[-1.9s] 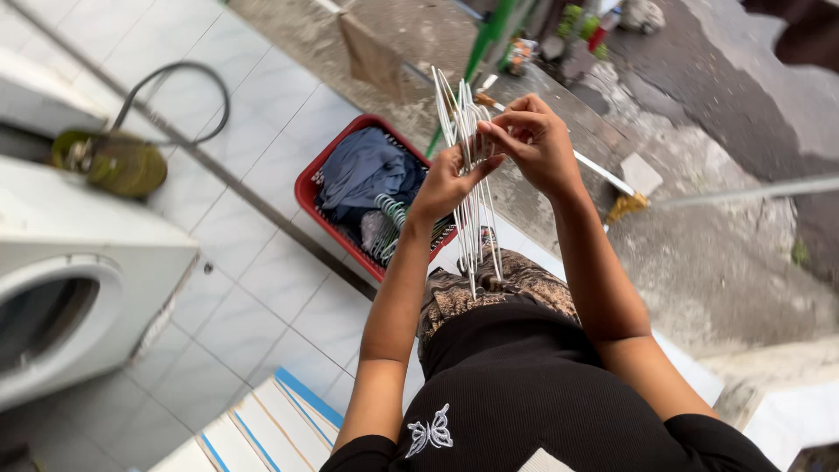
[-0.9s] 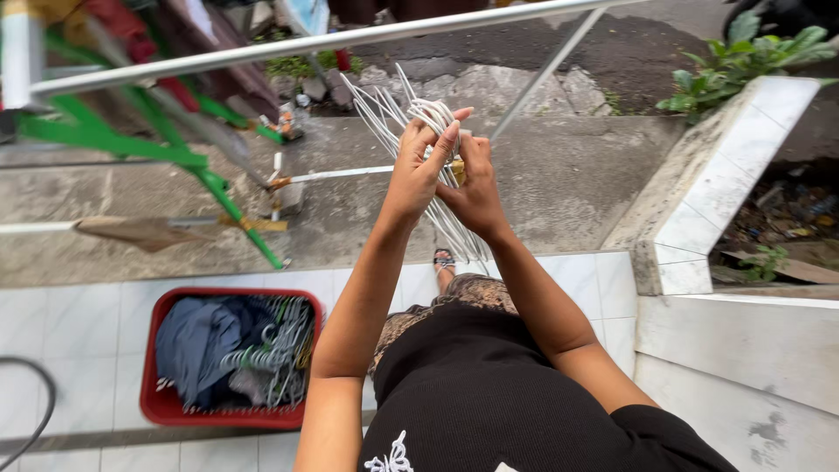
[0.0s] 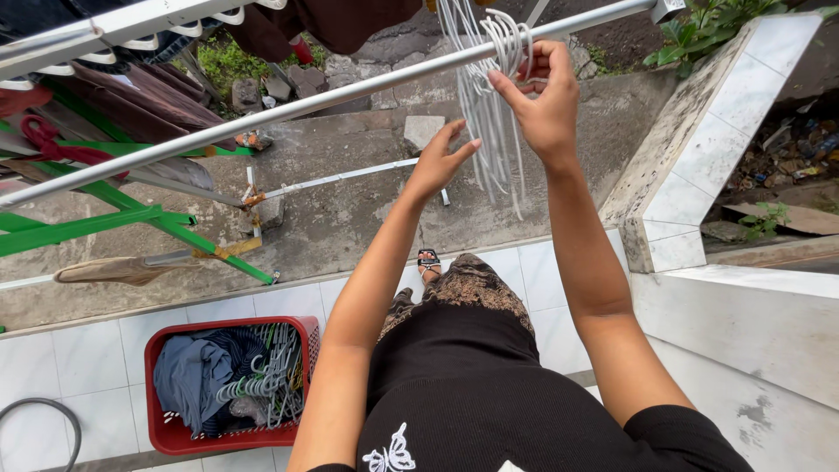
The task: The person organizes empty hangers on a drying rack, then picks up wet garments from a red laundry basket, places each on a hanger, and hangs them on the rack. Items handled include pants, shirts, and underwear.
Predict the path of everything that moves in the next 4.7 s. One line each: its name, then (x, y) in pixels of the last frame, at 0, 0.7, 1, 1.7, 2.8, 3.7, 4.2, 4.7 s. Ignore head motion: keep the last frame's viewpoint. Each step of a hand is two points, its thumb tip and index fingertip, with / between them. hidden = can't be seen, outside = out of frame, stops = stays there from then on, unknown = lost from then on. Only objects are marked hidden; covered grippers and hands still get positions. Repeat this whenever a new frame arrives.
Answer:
bunch of white wire hangers: (490, 105) (475, 139) (476, 148) (473, 140) (473, 120) (404, 140) (413, 138) (442, 155)
left hand: (478, 143)/(464, 120) (475, 155)/(478, 142) (477, 164)/(472, 154) (469, 163)/(476, 161) (458, 156)/(466, 163) (402, 141)/(415, 147) (413, 146)/(425, 150) (440, 155)/(452, 152)
right hand: (493, 74)/(522, 57) (548, 128)/(541, 124) (567, 126)/(579, 114) (505, 150)/(505, 147) (528, 155)/(525, 151) (523, 118)/(515, 125) (574, 77)/(567, 86) (451, 167)/(448, 155)

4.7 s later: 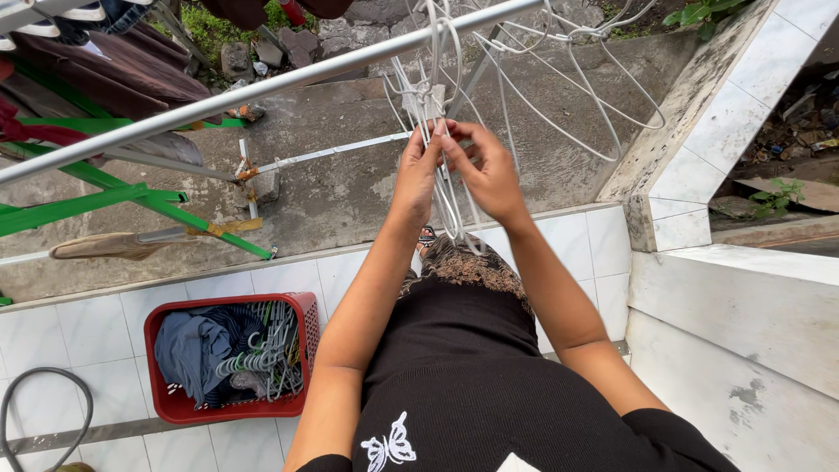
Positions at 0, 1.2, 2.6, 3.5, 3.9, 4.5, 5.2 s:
bunch of white wire hangers: (439, 131) (429, 126) (525, 96) (551, 76) (584, 61) (575, 54) (575, 54)
left hand: (436, 130)/(450, 126) (439, 120)/(447, 104) (470, 119)/(471, 95) (453, 100)/(473, 82) (532, 88)/(533, 69) (567, 95)/(564, 60) (241, 397)/(229, 397)
right hand: (448, 145)/(445, 131) (568, 60)/(574, 63) (502, 141)/(500, 125) (528, 124)/(521, 113) (566, 102)/(559, 100) (550, 119)/(570, 100) (230, 344)/(214, 330)

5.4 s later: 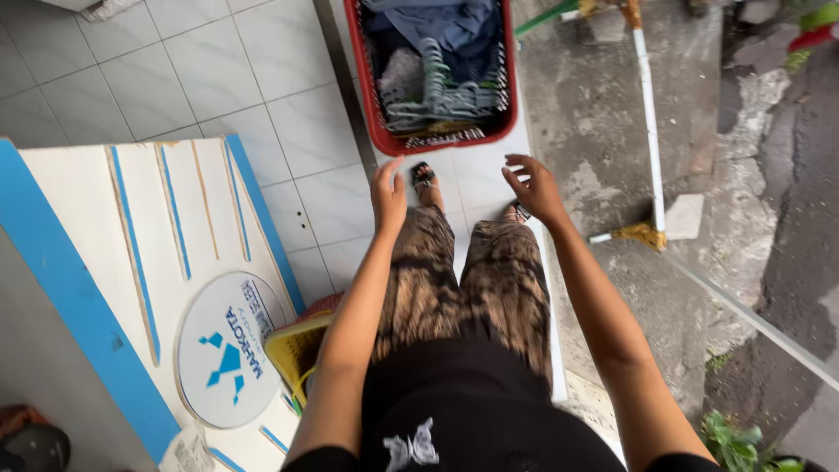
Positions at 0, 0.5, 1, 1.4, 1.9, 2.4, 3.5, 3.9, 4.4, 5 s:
black plastic hanger: hidden hidden (437, 117) (428, 120) (457, 186) (635, 254) outside outside outside hidden
left hand: (399, 174)/(401, 159) (399, 135)/(403, 125) (404, 156)/(410, 130) (406, 142)/(396, 121) (436, 207)/(435, 179) (592, 282)/(612, 258) outside outside outside (526, 332)/(528, 307)
right hand: (502, 170)/(506, 155) (459, 116)/(458, 107) (444, 131)/(452, 125) (429, 131)/(446, 120) (495, 189)/(518, 190) (559, 319)/(606, 307) outside outside outside (530, 375)/(551, 355)

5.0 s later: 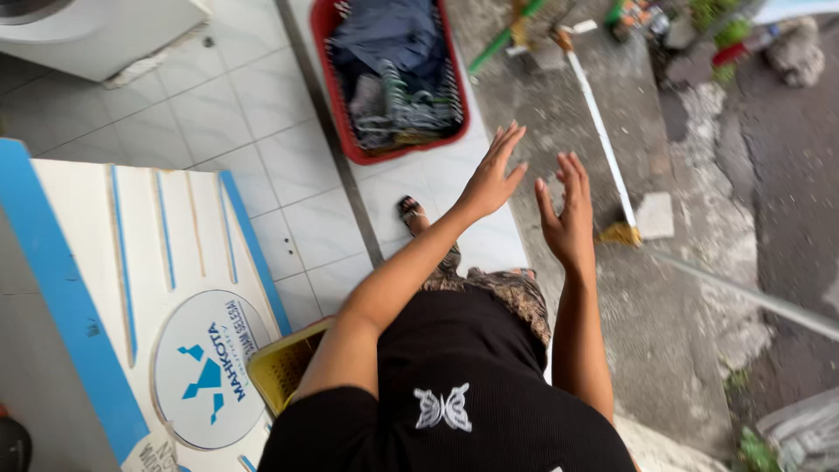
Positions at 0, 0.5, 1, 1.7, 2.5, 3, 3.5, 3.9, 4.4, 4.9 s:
bunch of grey plastic hangers: (404, 121) (404, 121) (404, 121) (376, 122) (372, 118) (371, 118) (329, 127) (323, 111) (348, 159) (464, 170)
left hand: (524, 168)/(522, 128) (356, 154)/(349, 140) (359, 148)/(356, 143) (358, 149)/(357, 149) (355, 152)/(355, 152) (350, 143)/(351, 139) (304, 162)/(269, 135) (313, 153)/(325, 119) (306, 170)/(378, 157) (479, 180)/(493, 177)
right hand: (538, 185)/(559, 156) (407, 121)/(418, 104) (378, 112)/(378, 97) (384, 118)/(371, 83) (388, 125)/(378, 105) (387, 106)/(379, 80) (371, 126)/(349, 99) (337, 127)/(301, 114) (366, 99)/(304, 70) (514, 109)/(541, 34)

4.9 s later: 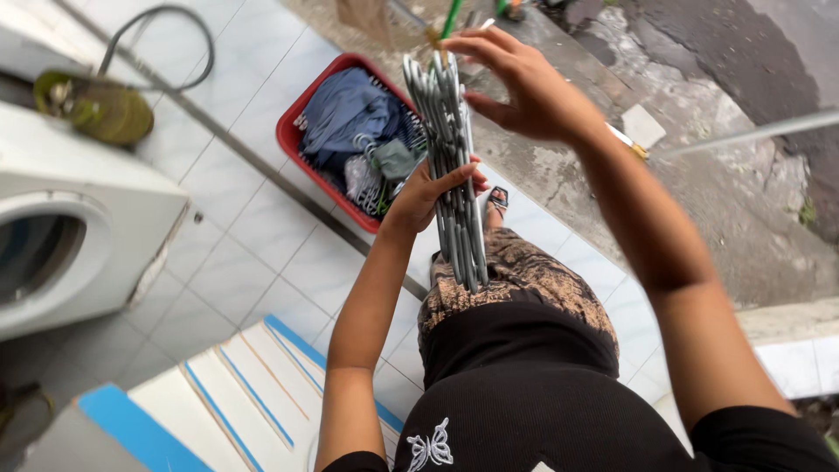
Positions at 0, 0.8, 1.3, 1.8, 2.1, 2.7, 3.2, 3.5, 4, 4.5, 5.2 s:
bunch of grey plastic hangers: (452, 170) (690, 170) (743, 189) (790, 171) (784, 161) (808, 193) (836, 207) stops
left hand: (468, 168)/(476, 161) (754, 199)/(748, 184) (817, 227)/(818, 210) outside outside outside (803, 188)/(787, 158) (576, 168)/(563, 138) (372, 219)/(358, 214) (364, 221)/(360, 218) (373, 184)/(356, 175)
right hand: (458, 103)/(442, 47) (805, 117)/(833, 113) outside outside outside outside outside (577, 159)/(572, 154) (400, 172)/(397, 157) (373, 194)/(365, 188) (379, 178)/(374, 175)

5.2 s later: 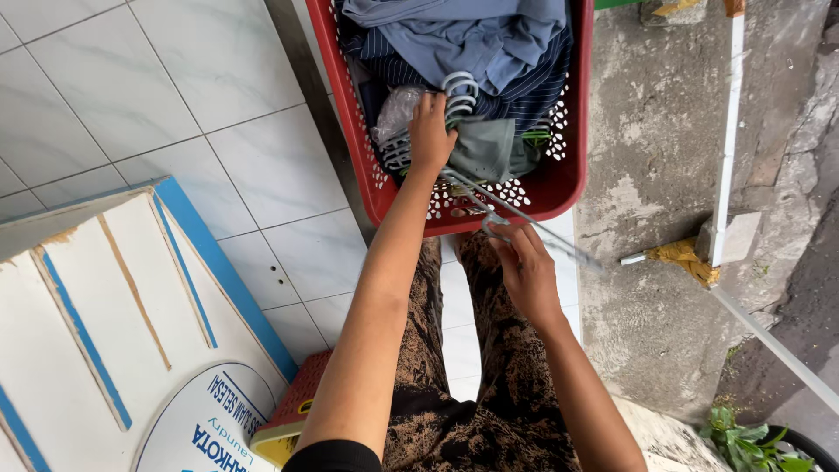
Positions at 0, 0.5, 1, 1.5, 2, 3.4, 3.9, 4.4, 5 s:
single grey plastic hanger: (511, 216) (536, 252) (625, 366) outside (573, 435) outside outside outside outside
bunch of grey and green hangers: (439, 142) (431, 142) (479, 175) (625, 242) outside outside outside outside outside
grey-green garment: (485, 148) (485, 148) (498, 231) (614, 338) (683, 445) hidden (608, 464) stops
left hand: (454, 134)/(443, 96) (451, 150)/(451, 126) (453, 188)/(468, 172) (593, 201)/(680, 167) outside outside outside outside outside
right hand: (495, 243)/(492, 227) (520, 265)/(520, 250) (635, 386)/(636, 371) outside (622, 411)/(649, 393) outside outside outside outside

